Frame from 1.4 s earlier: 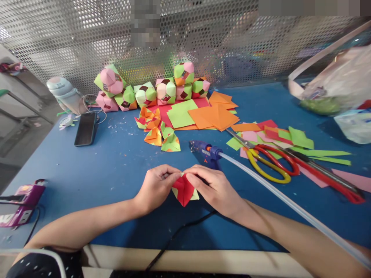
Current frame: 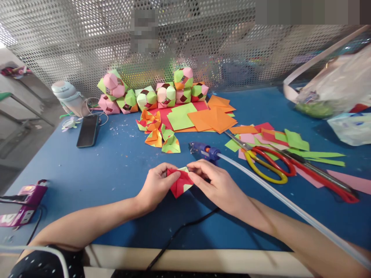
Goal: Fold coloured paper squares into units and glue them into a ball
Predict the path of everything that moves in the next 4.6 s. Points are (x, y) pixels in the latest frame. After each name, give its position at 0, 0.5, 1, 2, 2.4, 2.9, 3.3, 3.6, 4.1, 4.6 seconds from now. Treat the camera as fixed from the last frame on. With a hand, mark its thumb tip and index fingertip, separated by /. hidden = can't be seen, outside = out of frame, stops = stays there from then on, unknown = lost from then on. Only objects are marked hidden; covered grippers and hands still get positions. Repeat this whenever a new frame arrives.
red and pale green folded paper unit: (181, 181) (176, 173) (174, 171) (174, 174) stops
blue hot glue gun: (205, 152) (207, 154) (207, 156) (202, 177) (200, 178) (202, 177) (203, 177) (200, 180) (204, 179) (203, 179)
left hand: (182, 172)/(180, 174) (176, 164)/(173, 166) (173, 162)/(169, 166) (174, 166)/(170, 168) stops
right hand: (192, 174)/(188, 172) (211, 171)/(216, 166) (205, 164)/(204, 170) (200, 184)/(207, 188) (199, 184)/(207, 190) (200, 182)/(207, 188) (202, 183)/(209, 190) (199, 185)/(206, 191) (201, 184)/(208, 190) (202, 183)/(210, 191)

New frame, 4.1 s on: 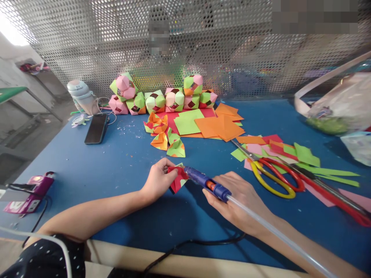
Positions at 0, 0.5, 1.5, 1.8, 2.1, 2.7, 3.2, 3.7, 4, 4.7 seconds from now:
red and pale green folded paper unit: (179, 178) (178, 178) (181, 181) (183, 184) (191, 196) (195, 198) (196, 202) (195, 205) (197, 205) (195, 201)
blue hot glue gun: (209, 184) (208, 184) (215, 163) stops
left hand: (179, 170)/(174, 171) (178, 170)/(174, 171) (184, 172)/(176, 174) (186, 175)/(179, 175) (193, 185)/(186, 184) (192, 185)/(189, 186) (199, 187)/(195, 188) (196, 190)/(194, 193) (199, 190)/(196, 192) (192, 187)/(196, 191)
right hand: (205, 189)/(212, 196) (207, 189)/(214, 197) (215, 177)/(231, 182) (206, 194)/(212, 202) (200, 187)/(201, 189) (203, 188)/(199, 189) (208, 190)/(200, 197) (201, 190)/(201, 199) (203, 189)/(204, 200) (202, 189)/(200, 194)

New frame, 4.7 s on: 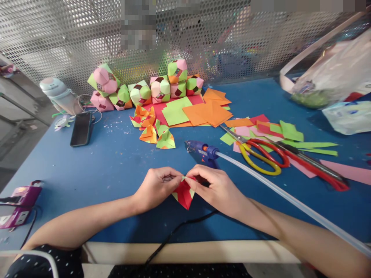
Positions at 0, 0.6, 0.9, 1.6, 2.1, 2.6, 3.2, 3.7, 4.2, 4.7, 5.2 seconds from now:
red and pale green folded paper unit: (185, 192) (184, 187) (184, 189) (181, 184) (182, 188) (182, 192) (182, 197) (182, 193) (183, 189) (181, 181) (180, 179)
left hand: (182, 178)/(186, 182) (179, 176)/(178, 178) (183, 176)/(183, 181) (179, 173)/(180, 174) (180, 174)/(184, 178) (182, 178)/(184, 184) (183, 183)/(186, 190) (182, 180)/(184, 184) (184, 181)/(184, 175) (180, 174)/(181, 174) (176, 172)/(175, 187)
right hand: (190, 180)/(190, 185) (189, 177)/(189, 181) (189, 178)/(190, 182) (189, 172)/(188, 177) (188, 175)/(188, 180) (188, 178)/(187, 183) (188, 181)/(190, 188) (188, 173)/(188, 182) (189, 178)/(193, 188) stops

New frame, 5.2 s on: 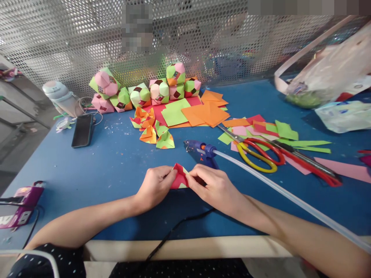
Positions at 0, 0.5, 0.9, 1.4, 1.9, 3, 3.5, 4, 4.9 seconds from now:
red and pale green folded paper unit: (180, 177) (180, 173) (174, 171) (165, 168) (115, 186) (116, 213) (103, 188) (135, 178) (182, 150)
blue hot glue gun: (201, 150) (201, 150) (201, 150) (200, 153) (149, 163) (99, 142) stops
left hand: (176, 170)/(175, 185) (176, 168)/(180, 178) (174, 166)/(176, 165) (166, 165)/(168, 166) (114, 185)/(118, 184) (114, 209)/(119, 208) (101, 186)/(105, 181) (134, 175)/(136, 175) (178, 146)/(184, 148)
right hand: (190, 176)/(194, 186) (190, 175)/(197, 186) (191, 183)/(190, 183) (207, 165)/(208, 162) (150, 173)/(159, 173) (110, 162)/(114, 163) (105, 262)/(110, 254) unknown

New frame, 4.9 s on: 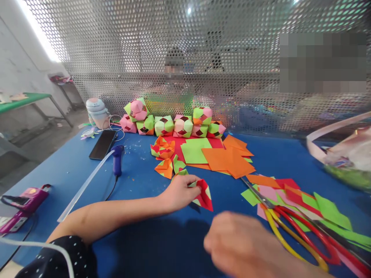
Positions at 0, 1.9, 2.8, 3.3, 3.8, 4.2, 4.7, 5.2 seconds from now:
red and pale green folded paper unit: (202, 195) (197, 180) stops
orange paper unit with green inner folds: (181, 171) (221, 172) (199, 206) (202, 219) (200, 223) (199, 220) (199, 218) (214, 222)
green paper unit with orange inner folds: (165, 168) (172, 169) (176, 177) (199, 182) (176, 198) (188, 186) stops
left hand: (200, 190)/(207, 195) (184, 169)/(188, 163) (175, 171)/(174, 168) (196, 183)/(188, 176) (175, 203)/(168, 194) (188, 186)/(190, 179) (184, 176)/(196, 177) (193, 190)/(195, 178)
right hand: (216, 261)/(193, 258) (224, 167)/(222, 169) (205, 203)/(193, 201) (209, 219)/(197, 209) (215, 224)/(199, 223) (212, 220)/(199, 212) (203, 227)/(196, 206) (224, 234)/(214, 210)

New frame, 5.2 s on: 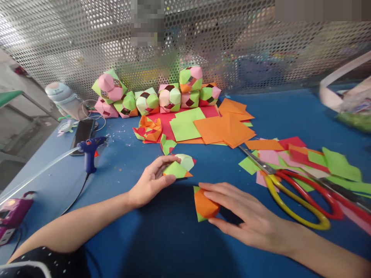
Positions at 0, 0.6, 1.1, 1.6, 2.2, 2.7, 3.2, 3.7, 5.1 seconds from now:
orange paper unit with green inner folds: (205, 204) (204, 196) (207, 188) (206, 184) (209, 179) (210, 180) (208, 181) (207, 182) (205, 178)
green paper unit with orange inner folds: (177, 171) (182, 179) (181, 172) (185, 174) (187, 176) (185, 173) (185, 174) (186, 175) (184, 172)
left hand: (177, 177)/(181, 161) (182, 190)/(189, 169) (181, 181)/(182, 162) (180, 178)/(189, 168) (188, 192)/(191, 171) (190, 188)/(187, 170) (190, 186)/(187, 170) (191, 186)/(188, 170) (188, 181)/(189, 168)
right hand: (216, 214)/(203, 193) (214, 209)/(206, 192) (213, 200)/(208, 178) (209, 196)/(204, 174) (206, 187)/(206, 170) (203, 185)/(207, 174) (201, 184)/(204, 177) (200, 184)/(200, 178) (202, 179)/(197, 168)

